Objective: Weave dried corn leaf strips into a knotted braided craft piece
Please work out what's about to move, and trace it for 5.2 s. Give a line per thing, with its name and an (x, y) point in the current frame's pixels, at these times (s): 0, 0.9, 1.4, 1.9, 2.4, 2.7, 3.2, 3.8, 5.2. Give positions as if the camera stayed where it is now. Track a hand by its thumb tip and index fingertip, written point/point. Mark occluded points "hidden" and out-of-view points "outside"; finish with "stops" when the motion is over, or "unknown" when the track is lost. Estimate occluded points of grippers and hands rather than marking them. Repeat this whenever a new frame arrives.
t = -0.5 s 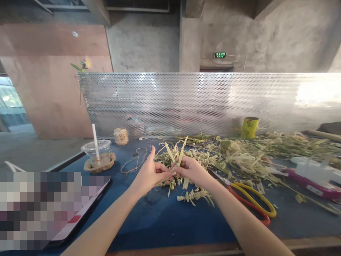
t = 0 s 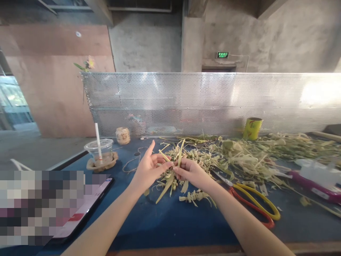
knotted corn leaf strips: (175, 166) (177, 164) (175, 167) (174, 166) (175, 169) (171, 163) (171, 163) (169, 164) (168, 163)
left hand: (172, 163)/(152, 141) (174, 165)/(156, 147) (175, 175)/(161, 151) (178, 169)/(154, 145) (179, 170)/(160, 150) (172, 164)/(155, 150) (173, 165)/(156, 146) (169, 164)/(156, 154) (170, 165)/(151, 149)
right hand: (172, 168)/(175, 170) (177, 158)/(178, 165) (177, 160)/(178, 165) (176, 161)/(175, 163) (179, 158)/(177, 163) (181, 168)/(172, 168) (176, 165)/(175, 166) (176, 170)/(168, 162) (180, 169)/(170, 171)

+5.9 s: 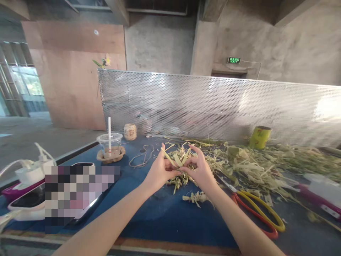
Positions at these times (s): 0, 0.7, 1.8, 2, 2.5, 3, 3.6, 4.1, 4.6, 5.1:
knotted corn leaf strips: (177, 166) (176, 165) (178, 167) (178, 167) (180, 171) (179, 172) (178, 172) (182, 170) (182, 167) (186, 170)
left hand: (184, 172)/(162, 144) (184, 166)/(166, 145) (184, 169)/(172, 151) (184, 168)/(170, 151) (182, 168)/(170, 147) (184, 170)/(172, 150) (182, 169)/(164, 149) (184, 170)/(174, 140) (178, 168)/(171, 137) (181, 168)/(164, 135)
right hand: (180, 167)/(187, 146) (185, 167)/(176, 164) (191, 172)/(174, 167) (188, 171)/(175, 169) (186, 175)/(184, 181) (185, 176)/(183, 185) (184, 177)/(182, 177) (185, 175)/(178, 162) (184, 171)/(184, 153) (182, 176)/(184, 148)

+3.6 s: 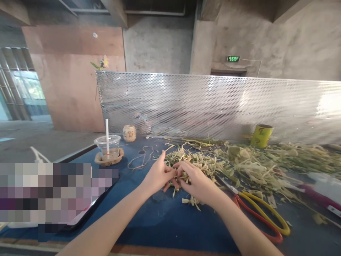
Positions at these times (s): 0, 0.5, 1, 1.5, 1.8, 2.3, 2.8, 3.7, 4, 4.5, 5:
knotted corn leaf strips: (177, 174) (180, 172) (181, 169) (185, 172) (188, 174) (187, 174) (185, 170) (178, 167) stops
left hand: (181, 171)/(163, 150) (183, 173)/(172, 141) (177, 170)/(169, 138) (180, 170)/(161, 136) (182, 174)/(162, 139) (182, 177)/(164, 139) (181, 173)/(164, 141) (174, 158)/(156, 139) (173, 157)/(158, 139) (172, 164)/(168, 138) (174, 156)/(160, 137)
right hand: (184, 180)/(181, 179) (184, 177)/(177, 164) (183, 173)/(183, 154) (180, 178)/(183, 149) (184, 185)/(179, 154) (182, 189)/(177, 156) (180, 180)/(180, 155) (179, 171)/(173, 165) (177, 172)/(176, 161) (178, 173)/(177, 167) (187, 157)/(179, 163)

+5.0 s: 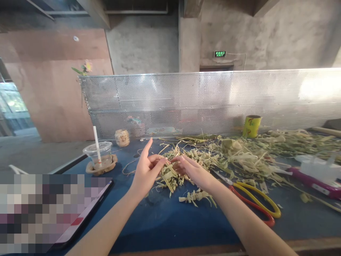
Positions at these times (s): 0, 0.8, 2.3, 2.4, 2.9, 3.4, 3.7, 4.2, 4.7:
knotted corn leaf strips: (170, 169) (169, 167) (176, 161) (177, 160) (177, 165) (178, 165) (175, 164) (173, 169) (177, 167)
left hand: (166, 157)/(151, 139) (158, 154)/(145, 135) (166, 158)/(148, 139) (166, 158)/(148, 140) (173, 164)/(168, 147) (179, 169)/(173, 151) (171, 161)/(162, 143) (172, 165)/(155, 139) (168, 166)/(166, 144)
right hand: (179, 156)/(172, 163) (181, 165)/(175, 167) (188, 153)/(188, 157) (189, 151)/(190, 156) (179, 163)/(179, 164) (181, 158)/(182, 161) (171, 166)/(171, 162) (169, 177)/(167, 178) (172, 175)/(171, 171)

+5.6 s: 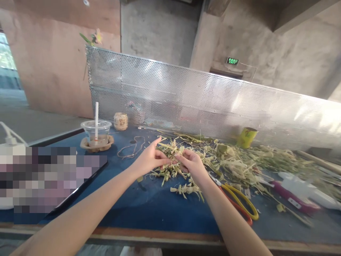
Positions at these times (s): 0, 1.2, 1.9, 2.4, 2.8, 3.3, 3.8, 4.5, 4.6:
knotted corn leaf strips: (175, 158) (170, 157) (170, 161) (170, 159) (170, 159) (170, 158) (168, 161) stops
left hand: (172, 161)/(161, 136) (172, 155)/(157, 133) (169, 165)/(158, 133) (171, 163)/(150, 127) (171, 162)/(152, 127) (169, 164)/(156, 129) (171, 169)/(166, 135) (167, 161)/(152, 132) (168, 164)/(157, 134)
right hand: (174, 155)/(178, 158) (169, 160)/(167, 164) (173, 158)/(172, 154) (173, 163)/(172, 149) (172, 161)/(170, 154) (171, 163)/(169, 165) (171, 165)/(171, 148) (175, 164)/(171, 153) (173, 170)/(168, 156)

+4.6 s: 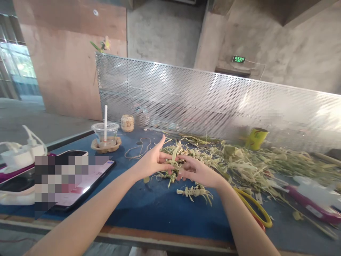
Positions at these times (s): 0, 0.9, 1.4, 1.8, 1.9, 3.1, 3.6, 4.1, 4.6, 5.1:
knotted corn leaf strips: (175, 162) (178, 163) (181, 158) (179, 158) (179, 159) (178, 158) (178, 157) (177, 161) stops
left hand: (174, 166)/(163, 135) (174, 166)/(163, 142) (177, 166)/(167, 144) (175, 157)/(163, 138) (175, 156)/(162, 137) (177, 167)/(166, 147) (178, 165)/(164, 140) (180, 164)/(167, 139) (181, 160)/(167, 140) (182, 164)/(169, 141)
right hand: (179, 171)/(174, 157) (176, 170)/(173, 160) (182, 157)/(183, 158) (177, 162)/(179, 161) (176, 161)/(178, 162) (177, 158)/(181, 162) (178, 156)/(175, 159) (178, 159)/(175, 155) (178, 157)/(179, 158) (182, 153)/(182, 155)

